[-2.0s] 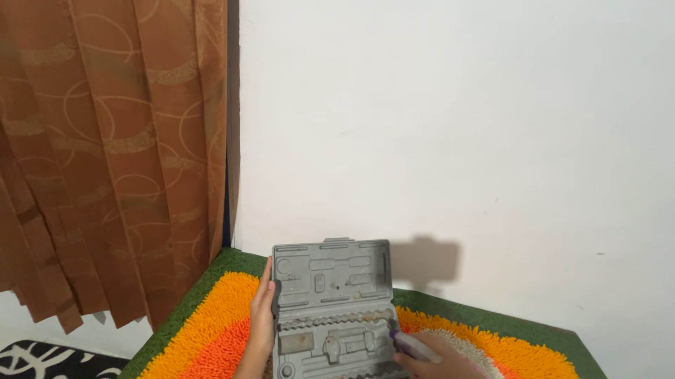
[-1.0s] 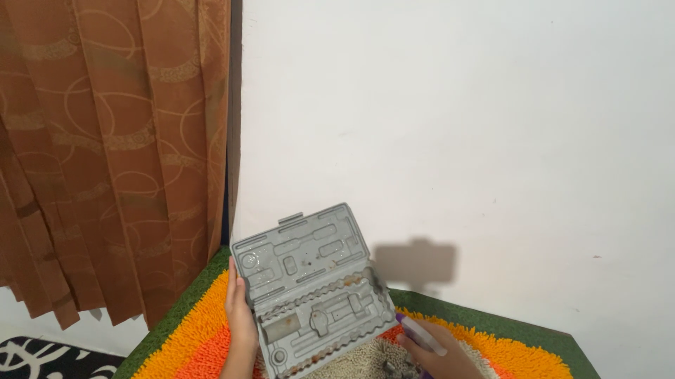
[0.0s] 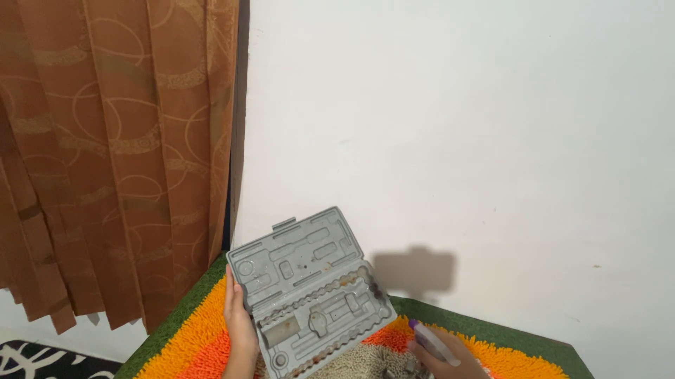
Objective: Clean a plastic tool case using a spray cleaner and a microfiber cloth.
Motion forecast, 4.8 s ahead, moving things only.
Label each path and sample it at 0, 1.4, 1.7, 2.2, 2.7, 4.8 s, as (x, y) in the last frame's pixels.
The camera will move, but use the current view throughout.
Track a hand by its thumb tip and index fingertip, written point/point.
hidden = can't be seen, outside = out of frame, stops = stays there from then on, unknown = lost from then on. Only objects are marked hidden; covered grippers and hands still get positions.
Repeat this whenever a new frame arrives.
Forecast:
gray plastic tool case: (310, 292) (307, 291) (310, 291) (315, 295) (322, 305) (320, 303)
spray bottle with purple nozzle: (433, 344) (383, 353) (396, 352) (390, 359) (356, 366) hidden
left hand: (239, 282)/(232, 264) (238, 283)/(231, 265) (239, 283)/(232, 265) (245, 284)/(239, 265) (260, 281)/(258, 262) (251, 282)/(249, 264)
right hand: (410, 346)/(417, 351) (364, 362)/(378, 360) (376, 361)/(387, 360) (374, 365)/(374, 361) (344, 365)/(338, 355) unknown

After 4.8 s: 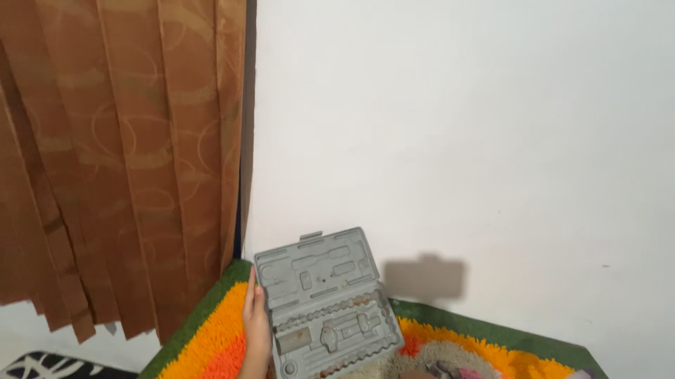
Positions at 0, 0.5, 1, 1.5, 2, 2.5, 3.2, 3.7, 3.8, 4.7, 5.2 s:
gray plastic tool case: (326, 304) (340, 314) (347, 323) (338, 322) (343, 316) (341, 321) (348, 319) (345, 318) (343, 319) (347, 327) (345, 327)
yellow and dark gray microfiber cloth: hidden hidden hidden (368, 309) (341, 299) (342, 303) (347, 296) (335, 285) (347, 288) (373, 291) (347, 321)
left hand: (260, 285)/(257, 267) (274, 283)/(273, 267) (284, 289)/(285, 271) (285, 306)/(281, 287) (283, 310)/(279, 290) (283, 312)/(279, 292) (288, 312)/(283, 292) (284, 314)/(280, 294) (282, 315)/(278, 295) (288, 317)/(288, 300) (283, 311)/(287, 298)

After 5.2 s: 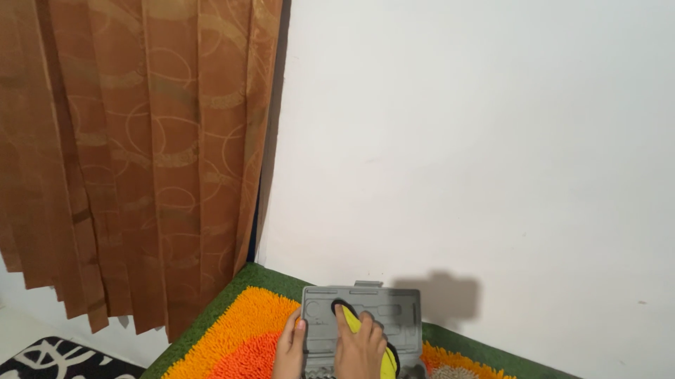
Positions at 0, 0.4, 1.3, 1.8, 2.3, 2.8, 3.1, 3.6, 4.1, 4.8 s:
yellow and dark gray microfiber cloth: (366, 339) (389, 324) (393, 319) (408, 318) (396, 322) (352, 335) (345, 342) (346, 338) (342, 335) (344, 340)
right hand: (344, 338)/(340, 304) (360, 319)/(381, 301) (371, 315)/(392, 297) (382, 310)/(410, 302) (373, 319)/(397, 301) (309, 338)/(327, 305) (293, 348)/(304, 313) (300, 347)/(316, 310) (304, 330)/(312, 302) (307, 343)/(317, 309)

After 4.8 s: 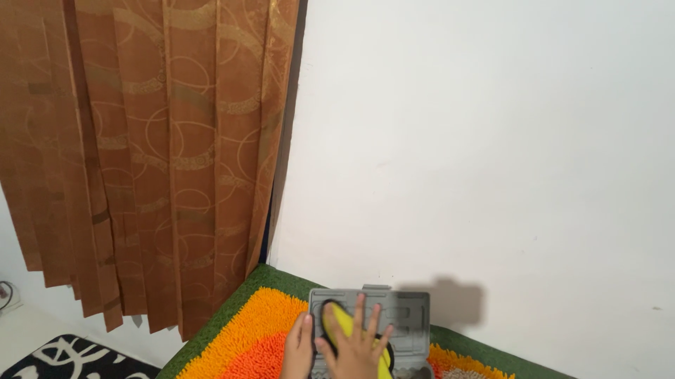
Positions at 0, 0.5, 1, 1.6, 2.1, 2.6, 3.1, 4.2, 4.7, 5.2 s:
gray plastic tool case: (370, 347) (357, 342) (356, 340) (352, 334) (354, 339) (348, 337) (353, 343) (350, 321) (357, 298) (361, 299)
yellow and dark gray microfiber cloth: (355, 338) (359, 333) (357, 335) (383, 322) (399, 325) (388, 331) (357, 346) (431, 331) (448, 309) (463, 289)
left hand: (308, 318)/(318, 317) (295, 310)/(307, 313) (296, 311)/(308, 312) (293, 311)/(303, 310) (296, 314)/(306, 312) (289, 312)/(299, 311) (291, 314)/(303, 314) (295, 274)/(313, 281) (298, 248)/(316, 256) (304, 253)/(321, 266)
right hand: (318, 339)/(329, 307) (327, 337)/(343, 305) (323, 334)/(337, 307) (362, 324)/(383, 303) (378, 322)/(403, 301) (371, 331)/(402, 315) (313, 362)/(332, 322) (482, 309)/(454, 295) unknown

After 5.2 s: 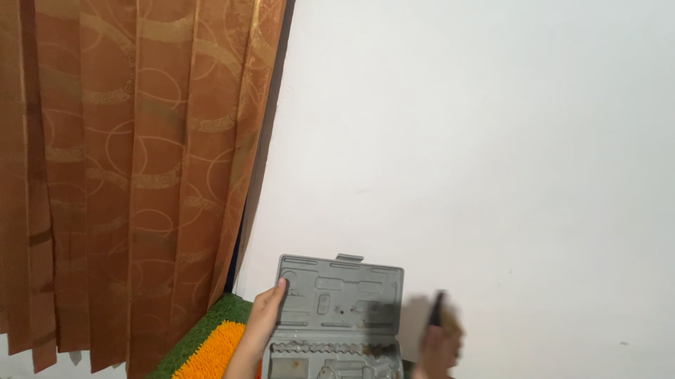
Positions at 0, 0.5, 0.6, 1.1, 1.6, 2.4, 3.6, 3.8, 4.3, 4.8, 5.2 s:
gray plastic tool case: (337, 330) (343, 337) (340, 337) (340, 340) (348, 351) (336, 334) (346, 325) (348, 327) (346, 326) (355, 327) (350, 340)
yellow and dark gray microfiber cloth: (439, 321) (394, 347) (389, 345) (382, 347) (390, 360) (388, 345) (366, 333) (387, 348) (378, 347) (365, 335) (373, 340)
left hand: (281, 280)/(298, 294) (290, 283)/(306, 298) (286, 281)/(301, 288) (292, 281)/(304, 281) (304, 291)/(313, 291) (279, 279)/(281, 274) (297, 284)/(306, 277) (296, 283)/(305, 277) (295, 283)/(303, 278) (297, 286)/(309, 281) (295, 285)/(308, 287)
right hand: (412, 352)/(431, 343) (370, 339)/(380, 323) (363, 340)/(368, 319) (362, 342)/(366, 322) (367, 345)/(371, 338) (374, 337)/(386, 314) (349, 338)/(350, 318) (393, 331)/(400, 313) (381, 332)/(381, 313) (354, 339)/(361, 321) (374, 338)/(377, 340)

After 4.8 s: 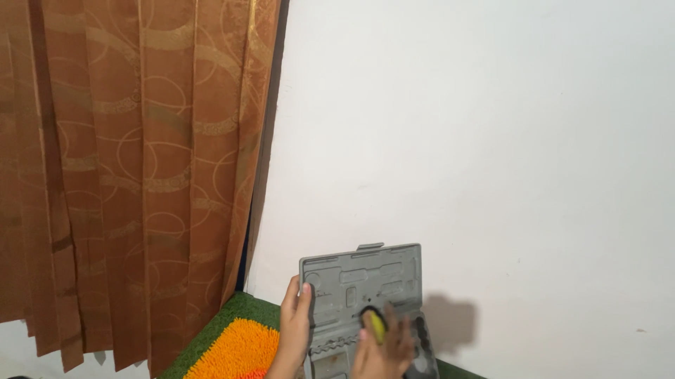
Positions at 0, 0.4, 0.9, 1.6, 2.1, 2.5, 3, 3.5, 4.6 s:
gray plastic tool case: (365, 321) (361, 334) (360, 335) (371, 333) (388, 343) (385, 344) (375, 341) (373, 333) (372, 321)
yellow and dark gray microfiber cloth: (374, 328) (383, 333) (355, 337) (350, 357) (359, 342) (364, 334) (340, 352) (352, 354) (346, 353)
left hand: (306, 283)/(317, 278) (303, 283)/(317, 283) (302, 284)/(315, 285) (305, 287)/(319, 286) (332, 290)/(346, 286) (336, 297)/(347, 294) (318, 291)/(332, 287) (316, 289)/(328, 281) (307, 284)/(320, 279)
right hand: (365, 333)/(370, 315) (383, 331)/(387, 333) (353, 341)/(350, 336) (309, 366)/(319, 330) (344, 345)/(344, 319) (346, 341)/(360, 313) (311, 373)/(320, 338) (336, 355)/(349, 331) (329, 355)/(343, 330)

